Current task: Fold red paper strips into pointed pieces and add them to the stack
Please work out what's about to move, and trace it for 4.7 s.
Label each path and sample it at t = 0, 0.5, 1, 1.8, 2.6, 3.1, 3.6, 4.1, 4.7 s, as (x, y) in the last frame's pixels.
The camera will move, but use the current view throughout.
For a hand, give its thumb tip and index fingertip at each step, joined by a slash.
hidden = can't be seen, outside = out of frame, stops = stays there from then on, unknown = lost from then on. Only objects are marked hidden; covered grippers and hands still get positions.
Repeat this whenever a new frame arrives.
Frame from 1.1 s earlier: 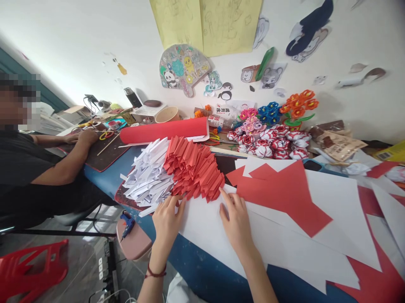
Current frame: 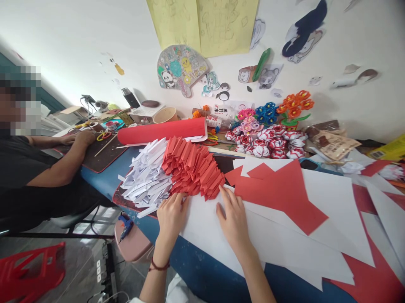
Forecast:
left hand: (187, 197)/(186, 197) (188, 195)/(183, 197) (189, 190)/(184, 195) (188, 189)/(183, 194) (191, 185)/(186, 191) (170, 197)/(167, 198) (176, 196)/(172, 197) (179, 191)/(176, 193) (183, 193)/(177, 194)
right hand: (222, 203)/(219, 186) (217, 159)/(210, 152) (210, 161)/(203, 153) (200, 149)/(196, 142) (195, 153)/(193, 144) (198, 155)/(198, 142) (198, 169)/(200, 146) (195, 170)/(196, 148) (194, 170)/(196, 148)

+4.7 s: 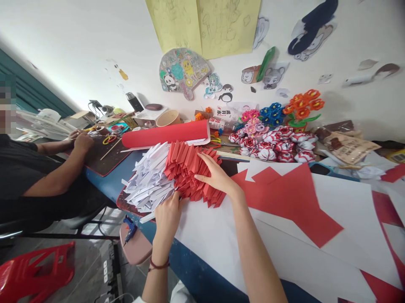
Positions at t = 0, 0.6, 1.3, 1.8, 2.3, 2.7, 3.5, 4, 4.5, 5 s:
left hand: (185, 198)/(180, 199) (185, 197)/(182, 198) (195, 202)/(188, 207) (198, 197)/(192, 202) (191, 196)/(189, 197) (177, 189)/(176, 192) (175, 187)/(176, 188) (181, 182)/(182, 183) (180, 184)/(182, 184) (184, 191)/(181, 191)

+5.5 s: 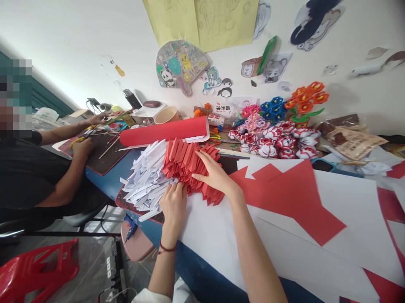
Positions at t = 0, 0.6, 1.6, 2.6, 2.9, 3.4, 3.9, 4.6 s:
left hand: (183, 186)/(184, 190) (183, 187)/(184, 189) (183, 192)/(181, 193) (189, 192)/(187, 194) (188, 191)/(188, 194) (180, 199)/(177, 192) (171, 201)/(166, 200) (174, 197)/(172, 197)

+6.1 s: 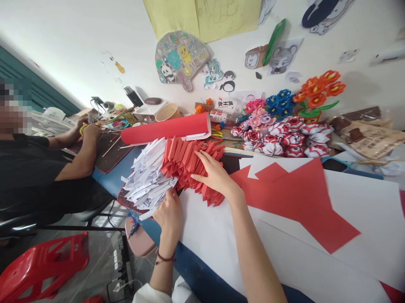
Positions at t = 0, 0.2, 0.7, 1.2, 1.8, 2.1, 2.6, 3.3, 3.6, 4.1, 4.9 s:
stack of folded red paper strips: (191, 168) (191, 168) (197, 166) (201, 169) stops
left hand: (174, 194)/(172, 193) (176, 189)/(175, 189) (174, 182)/(173, 179) (214, 140)/(211, 139) (213, 138)/(212, 136) (216, 123)/(212, 125) (201, 185)/(200, 188) (219, 152)/(215, 152) (221, 144)/(216, 144) (215, 167)/(216, 162) (222, 195)/(221, 195)
right hand: (192, 175)/(195, 151) (192, 175)/(195, 151) (217, 152)/(220, 136) (231, 156)/(226, 148) (228, 157)/(223, 150) (230, 157)/(225, 150) stops

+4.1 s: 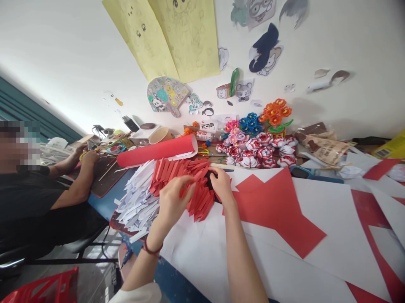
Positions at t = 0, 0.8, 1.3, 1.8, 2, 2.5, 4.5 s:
left hand: (191, 184)/(192, 179) (201, 209)/(201, 209) (209, 172)/(205, 169) (209, 154)/(204, 154) (199, 153)/(195, 155) (191, 171)/(185, 171) unknown
right hand: (213, 174)/(207, 169) (214, 174)/(208, 169) (219, 172)/(212, 168) (222, 172)/(215, 168) (222, 172)/(215, 169) stops

